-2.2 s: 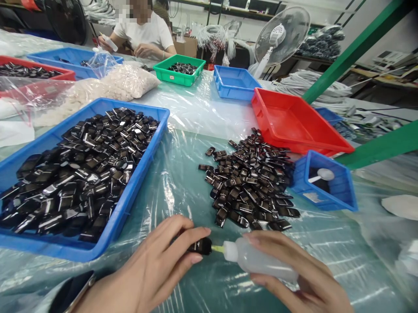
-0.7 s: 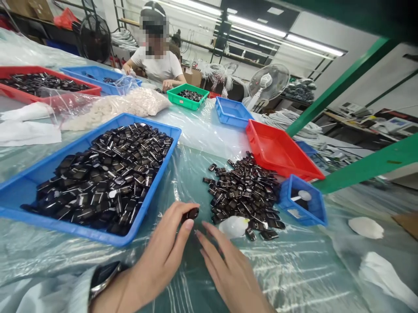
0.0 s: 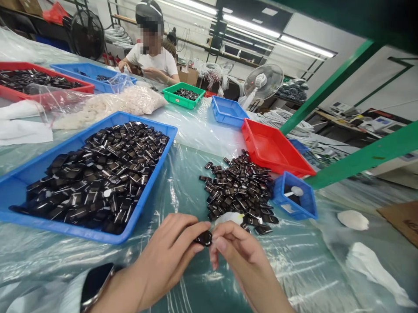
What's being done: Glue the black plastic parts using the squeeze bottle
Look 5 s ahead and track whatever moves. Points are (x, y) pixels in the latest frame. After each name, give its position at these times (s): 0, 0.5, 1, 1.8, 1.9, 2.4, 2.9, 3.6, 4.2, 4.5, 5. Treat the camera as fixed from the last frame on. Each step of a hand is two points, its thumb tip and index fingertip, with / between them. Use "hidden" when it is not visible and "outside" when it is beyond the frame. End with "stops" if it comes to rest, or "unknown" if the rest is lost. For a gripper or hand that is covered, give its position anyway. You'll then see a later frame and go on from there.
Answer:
translucent squeeze bottle: (229, 220) (229, 220) (229, 220) (252, 230) (251, 230) (251, 242) (243, 241) (252, 244) stops
black plastic part: hidden hidden hidden (210, 211) (208, 208) (195, 222) (198, 218) (204, 222) (210, 235) (210, 237) (209, 238)
left hand: (198, 243)/(211, 228) (205, 252)/(213, 233) (194, 209)/(196, 192) (211, 209)/(203, 210) (213, 208)/(207, 203) (207, 217)/(194, 230) (202, 213)/(201, 224) (199, 225)/(213, 212) (200, 236)/(220, 226) (201, 238)/(219, 228) (201, 243)/(218, 232)
right hand: (218, 234)/(214, 241) (214, 237)/(205, 238) (230, 232)/(238, 208) (250, 232)/(253, 218) (249, 233)/(252, 218) (238, 242)/(235, 224) (234, 245)/(230, 228) (238, 250)/(239, 225) (241, 259)/(241, 230) (239, 258)/(239, 227) (239, 262)/(241, 230)

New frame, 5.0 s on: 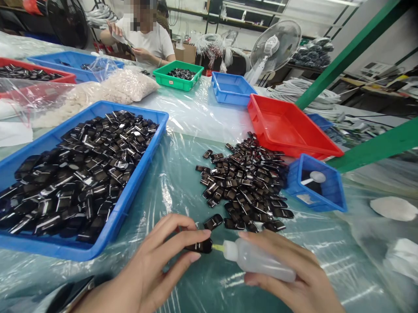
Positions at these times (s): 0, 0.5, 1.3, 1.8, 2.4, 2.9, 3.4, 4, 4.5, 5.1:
translucent squeeze bottle: (257, 259) (262, 251) (243, 237) (255, 271) (256, 273) (254, 272) (254, 266) (254, 266) (235, 243) (224, 214)
black plastic part: (201, 246) (185, 226) (184, 225) (189, 235) (190, 236) (197, 247) (196, 249) (197, 251) (171, 213) (168, 218)
left hand: (192, 251)/(211, 238) (186, 228)/(188, 220) (179, 221)/(197, 221) (185, 238)/(200, 228) (187, 239)/(201, 229) (187, 246)/(208, 239) (192, 252)/(207, 243) (193, 254)/(208, 246) (172, 218)/(178, 206) (171, 220)/(176, 207)
right hand: (240, 273)/(240, 237) (247, 259)/(246, 230) (237, 241)/(234, 217) (243, 283)/(244, 249) (243, 282)/(245, 250) (243, 283)/(238, 258) (241, 278)/(237, 250) (243, 278)/(238, 252) (234, 253)/(228, 227) (210, 242)/(200, 233)

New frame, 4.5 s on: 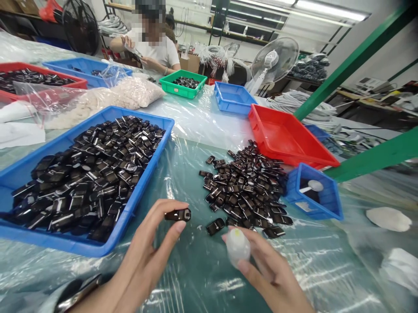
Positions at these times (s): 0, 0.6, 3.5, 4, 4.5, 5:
translucent squeeze bottle: (238, 247) (227, 218) (227, 218) (227, 218) (227, 218) (230, 231)
crumpled white tissue: (400, 268) (400, 268) (404, 260) (400, 261) (397, 261) (269, 222)
left hand: (180, 220)/(185, 209) (179, 222)/(183, 209) (208, 265)/(215, 241) (161, 204)/(223, 222) (188, 219)/(203, 223) (232, 242)/(231, 222)
right hand: (237, 256)/(231, 231) (214, 245)/(204, 236) (394, 247)/(394, 259) unknown

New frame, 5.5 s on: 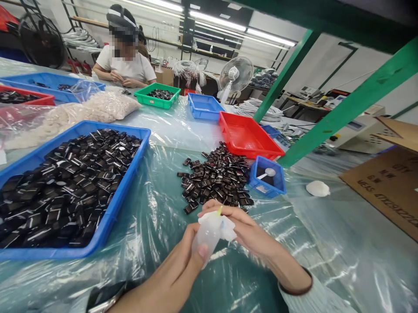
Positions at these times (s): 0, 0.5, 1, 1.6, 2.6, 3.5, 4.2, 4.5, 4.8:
translucent squeeze bottle: (206, 237) (205, 233) (204, 242) (202, 238) (201, 249) (199, 249) (196, 237) (194, 234) (201, 252)
crumpled white tissue: (223, 227) (225, 231) (221, 238) (216, 236) (217, 249) (214, 251) (212, 250) (210, 246) (216, 236)
left hand: (209, 241)/(217, 237) (204, 235)/(208, 233) (215, 251)/(211, 246) (209, 246)/(204, 246) (208, 262)/(206, 258) (202, 267)/(204, 236) (201, 242)/(202, 243) (201, 248)/(204, 235) (204, 242)/(212, 251)
right hand: (216, 214)/(200, 218) (221, 222)/(208, 227) (217, 227)/(202, 224) (211, 224)/(198, 222) (211, 235)/(199, 245) (209, 236)/(199, 241) (217, 246)/(198, 238) (216, 244)/(197, 232) (213, 226)/(204, 237)

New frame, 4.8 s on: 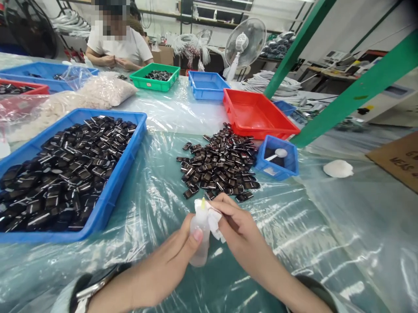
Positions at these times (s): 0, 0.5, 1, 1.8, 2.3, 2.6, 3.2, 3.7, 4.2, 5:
translucent squeeze bottle: (199, 237) (199, 247) (198, 230) (189, 231) (193, 239) (194, 244) (194, 244) (191, 245) (188, 232) (185, 225)
crumpled white tissue: (214, 221) (236, 209) (210, 235) (230, 220) (231, 235) (232, 239) (232, 238) (227, 246) (298, 203) (355, 194)
left hand: (201, 226)/(212, 235) (197, 218)/(217, 236) (205, 241)/(205, 221) (205, 244)/(197, 218) (207, 248)/(203, 227) (210, 257)/(207, 236) (209, 255)/(206, 235) (207, 261)/(203, 230) (203, 239)/(200, 225) (192, 230)/(195, 215)
right hand: (212, 210)/(201, 222) (234, 202)/(230, 196) (219, 231)/(200, 238) (225, 206)/(222, 198) (223, 223)/(215, 207) (222, 220)/(221, 217) (221, 224)/(219, 222) (217, 231)/(217, 234) (352, 189)/(332, 157) (360, 193)/(339, 187)

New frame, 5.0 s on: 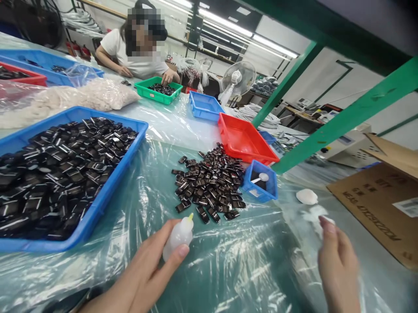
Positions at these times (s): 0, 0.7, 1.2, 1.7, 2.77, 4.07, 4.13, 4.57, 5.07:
translucent squeeze bottle: (179, 239) (191, 260) (200, 246) (200, 246) (197, 226) hidden hidden (218, 244) (217, 239)
black plastic part: (183, 206) (183, 206) (183, 206) (183, 205) (181, 214) (170, 228) (169, 229) (174, 238) (176, 242)
crumpled white tissue: (318, 219) (357, 212) (357, 212) (325, 203) (297, 198) stops
left hand: (185, 245)/(187, 230) (186, 264)/(196, 232) (188, 242)/(195, 219) (181, 210)/(186, 204) (169, 219)/(184, 206) (163, 230)/(179, 220) (163, 231)/(179, 220) (170, 242)/(183, 227) (172, 244)/(185, 231)
right hand: (321, 219)/(307, 212) (175, 287)/(176, 246) (267, 221)/(263, 201) (325, 198)/(323, 195) (196, 230)/(198, 214) unknown

